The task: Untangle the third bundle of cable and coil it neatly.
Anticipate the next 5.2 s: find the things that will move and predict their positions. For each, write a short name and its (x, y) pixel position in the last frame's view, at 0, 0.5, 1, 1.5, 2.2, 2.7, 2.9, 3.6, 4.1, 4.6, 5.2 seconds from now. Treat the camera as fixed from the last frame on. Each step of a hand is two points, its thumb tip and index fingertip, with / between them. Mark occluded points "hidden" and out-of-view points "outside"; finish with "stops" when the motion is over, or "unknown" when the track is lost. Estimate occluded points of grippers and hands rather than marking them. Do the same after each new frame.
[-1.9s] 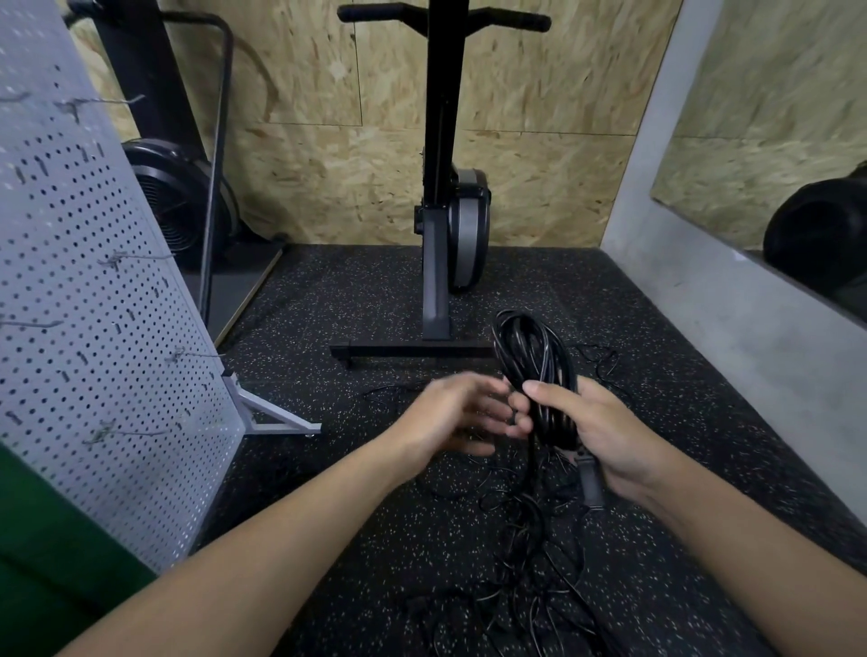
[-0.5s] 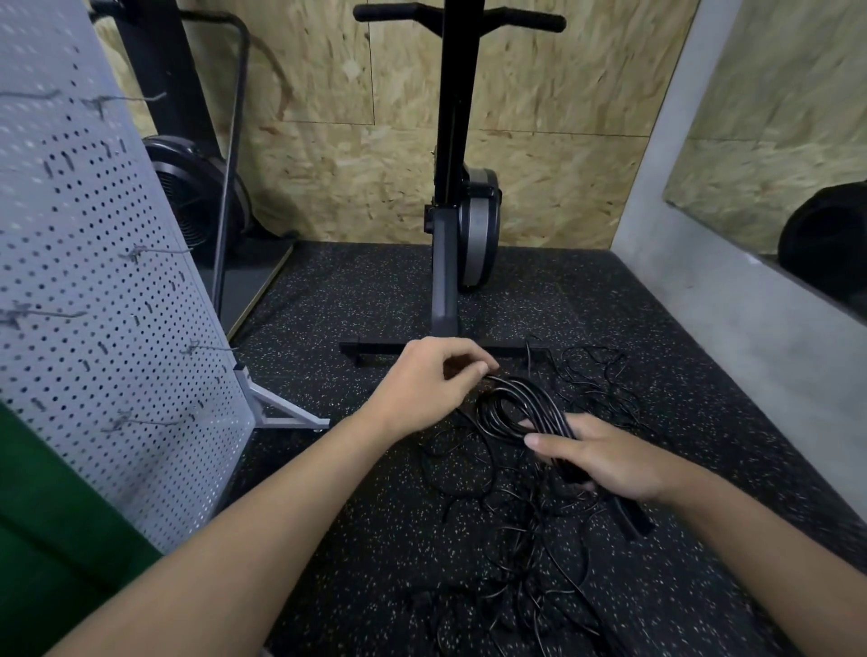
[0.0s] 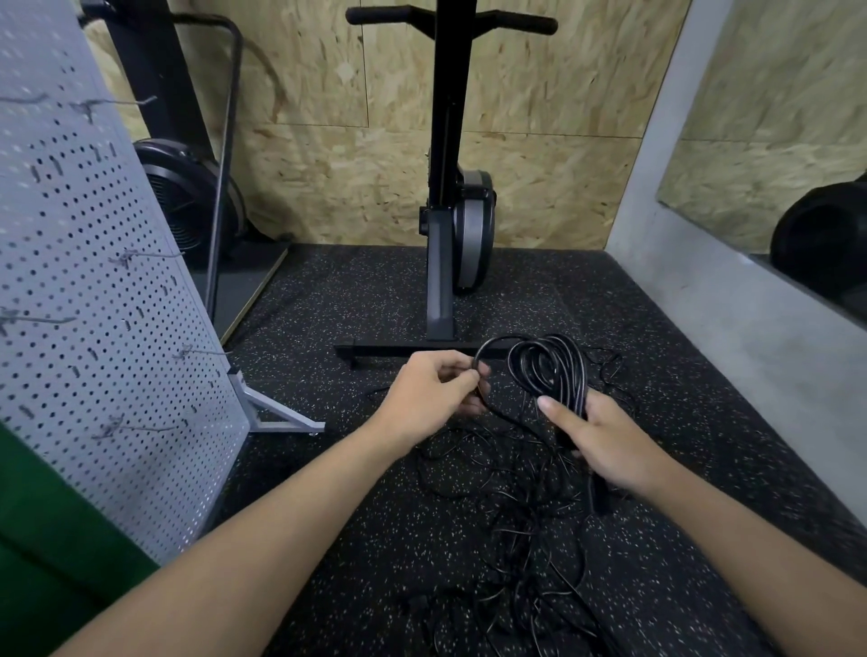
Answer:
black coiled cable: (553, 385) (531, 398) (541, 395) (570, 368) (531, 424) (543, 412) (555, 398) (538, 390) (541, 410) (581, 360) (528, 444)
left hand: (468, 376)/(486, 378) (512, 418)/(491, 374) (504, 389)/(510, 387) (536, 461)/(526, 486) (520, 413)/(505, 391) (475, 389)/(486, 399) (477, 407)/(482, 416) (509, 399)/(498, 372) (508, 387)/(514, 408) (528, 474)/(524, 496) (524, 411)/(509, 393)
right hand: (538, 395)/(529, 399) (522, 414)/(511, 400) (522, 406)/(510, 414) (539, 374)/(537, 389) (510, 419)/(498, 436) (534, 435)/(533, 435) (538, 415)/(533, 419) (506, 411)/(496, 392) (508, 439)/(512, 441) (548, 368)/(541, 376) (510, 410)/(500, 419)

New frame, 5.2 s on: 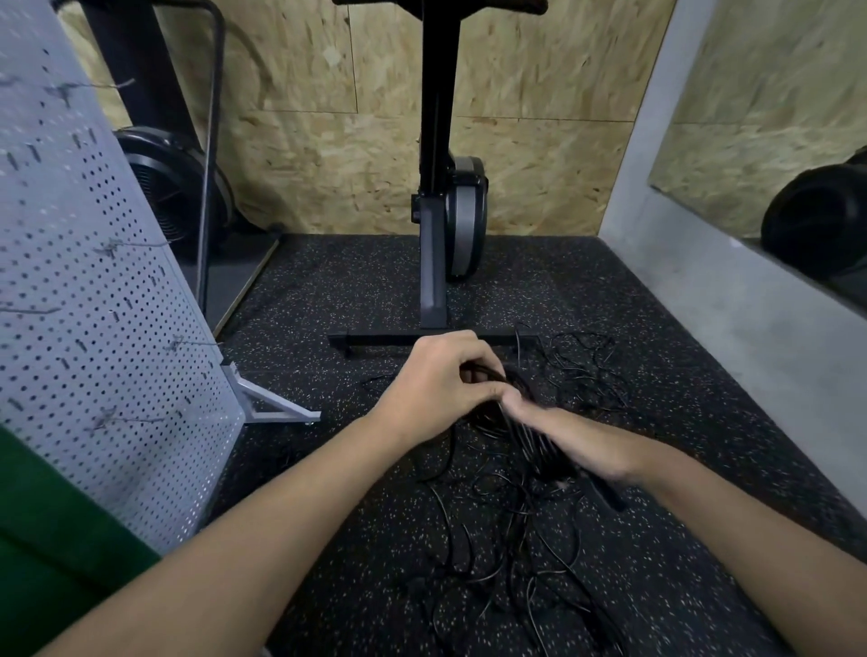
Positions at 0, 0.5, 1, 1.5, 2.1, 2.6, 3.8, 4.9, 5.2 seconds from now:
black coiled cable: (522, 425) (521, 414) (524, 381) (524, 389) (586, 351) (548, 400) (505, 456) (513, 479) (504, 484)
left hand: (517, 393)/(502, 375) (475, 361)/(484, 387) (469, 349)/(478, 355) (483, 357)/(482, 359) (536, 441)/(499, 471) (547, 393)/(521, 392) (523, 381)/(511, 418) (535, 449)/(501, 440) (518, 427)/(469, 434)
right hand: (504, 391)/(494, 402) (506, 421)/(544, 458) (512, 386)/(515, 401) (491, 408)/(505, 422) (562, 358)/(560, 374) (529, 442)/(528, 431) (520, 511)/(518, 492) (544, 504)/(539, 487) (529, 511)/(532, 500)

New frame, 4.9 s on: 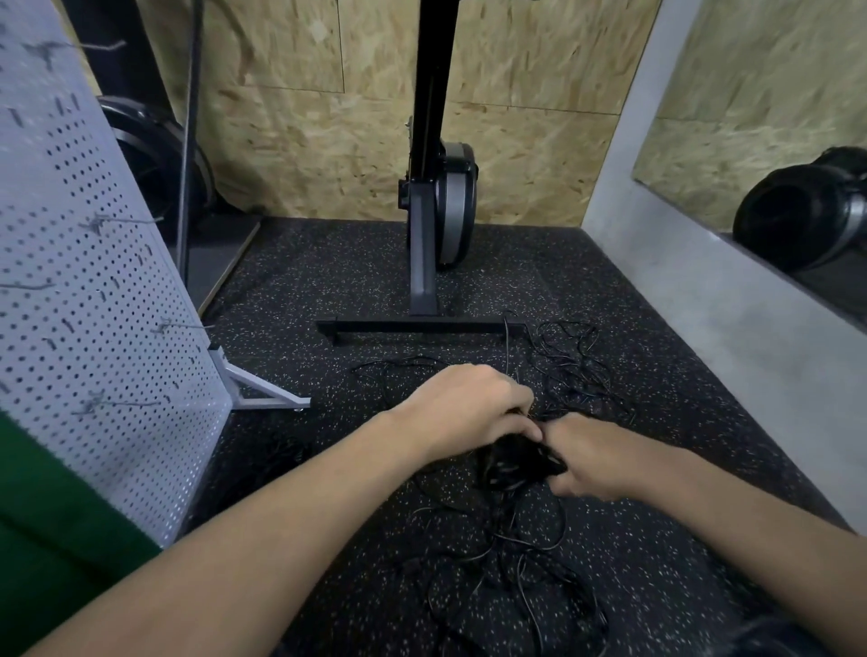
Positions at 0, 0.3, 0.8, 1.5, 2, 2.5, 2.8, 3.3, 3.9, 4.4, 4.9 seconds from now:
black coiled cable: (519, 458) (514, 462) (568, 361) (552, 410) (519, 450) (504, 411) (550, 372) (557, 397) (495, 431) (548, 362) (556, 398)
left hand: (543, 428)/(508, 420) (528, 407)/(477, 414) (512, 408)/(519, 436) (529, 437)/(514, 463) (527, 405)/(508, 408) (476, 417)/(468, 431) (492, 405)/(481, 435) (551, 418)/(526, 446) (498, 379)/(496, 390) (497, 390)/(503, 416) (544, 413)/(515, 433)
right hand: (547, 481)/(543, 465) (538, 487)/(541, 476) (565, 390)/(579, 375) (562, 452)/(579, 413) (545, 479)/(531, 439) (512, 451)/(506, 367) (550, 404)/(561, 344) (569, 425)/(574, 387) (517, 465)/(501, 384) (549, 394)/(571, 322) (582, 424)/(588, 374)

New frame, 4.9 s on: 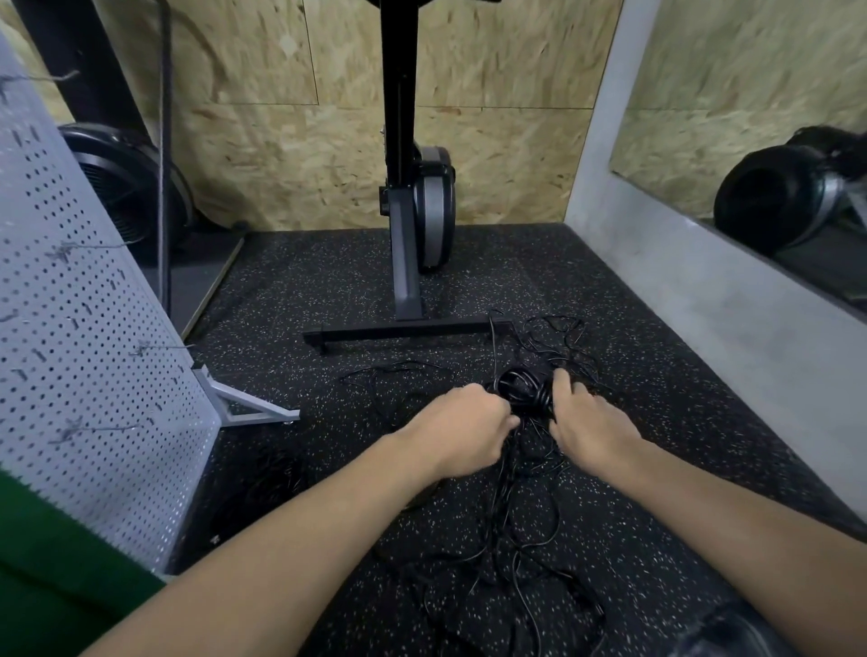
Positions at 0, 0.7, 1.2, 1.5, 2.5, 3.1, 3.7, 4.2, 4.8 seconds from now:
black coiled cable: (528, 393) (464, 438) (524, 357) (518, 415) (467, 438) (495, 379) (519, 358) (515, 361) (527, 411)
left hand: (513, 409)/(487, 431) (461, 383)/(452, 395) (459, 402)/(468, 433) (506, 434)/(488, 446) (460, 392)/(442, 409) (472, 405)/(480, 407) (469, 444)/(479, 431) (454, 469)/(460, 450) (510, 411)/(506, 407)
right hand: (558, 417)/(561, 367) (483, 469)/(465, 380) (521, 389)/(538, 333) (535, 434)/(537, 388) (494, 469)/(469, 386) (498, 417)/(500, 340) (522, 390)/(538, 323) (526, 386)/(542, 320) (528, 431)/(523, 378)

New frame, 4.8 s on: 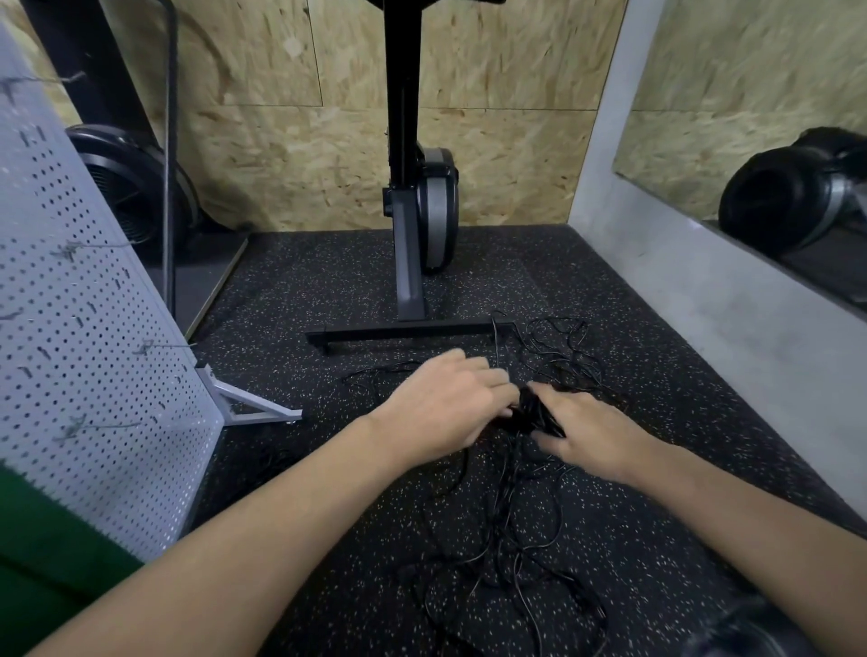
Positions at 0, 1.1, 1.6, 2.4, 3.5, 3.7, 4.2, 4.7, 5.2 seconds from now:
black coiled cable: (528, 412) (471, 416) (494, 366) (517, 371) (521, 351) (547, 363) (483, 450) (473, 429) (542, 375)
left hand: (511, 411)/(507, 407) (455, 383)/(458, 382) (452, 373)/(470, 343) (515, 418)/(504, 432) (473, 417)/(471, 439) (505, 421)/(488, 441) (490, 410)/(457, 402) (473, 381)/(456, 421) (480, 413)/(474, 429)
right hand: (530, 432)/(525, 379) (498, 439)/(485, 364) (510, 402)/(511, 331) (534, 393)/(538, 333) (526, 381)/(536, 320) (552, 387)/(565, 332) (500, 469)/(474, 406) (501, 452)/(480, 392) (555, 397)/(573, 341)

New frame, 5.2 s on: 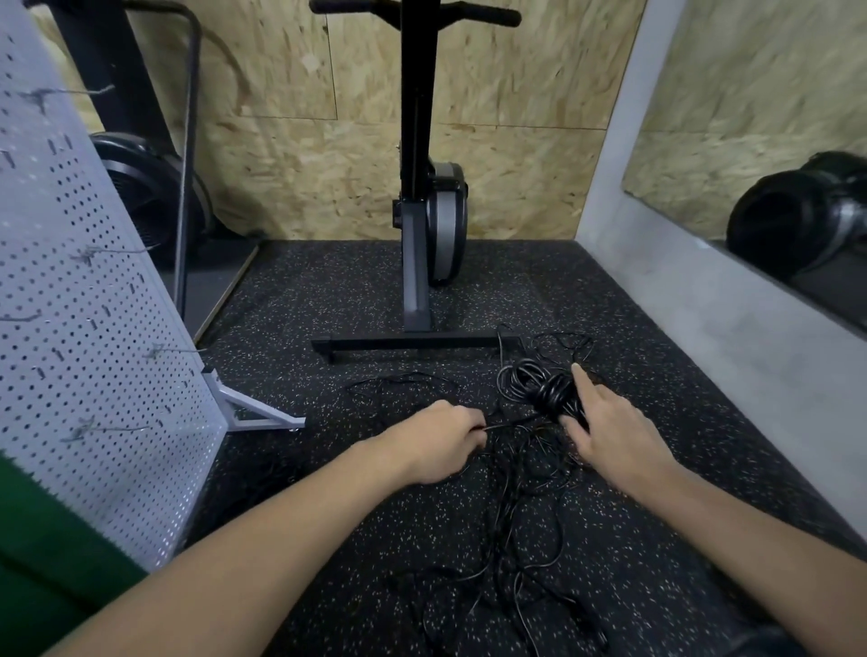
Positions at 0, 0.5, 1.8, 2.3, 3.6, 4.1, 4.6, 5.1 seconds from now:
black coiled cable: (547, 392) (500, 454) (529, 397) (526, 406) (510, 409) (524, 407) (519, 418) (514, 431)
left hand: (484, 428)/(478, 444) (494, 414)/(469, 403) (504, 409)/(500, 398) (482, 367)/(488, 365) (476, 384)/(467, 399) (487, 413)/(486, 387) (483, 400)/(486, 390) (479, 415)/(488, 418)
right hand: (560, 414)/(579, 358) (531, 466)/(503, 407) (532, 421)/(533, 375) (533, 427)/(526, 380) (523, 426)/(512, 380) (530, 424)/(522, 380) (516, 451)/(517, 372) (516, 467)/(513, 384)

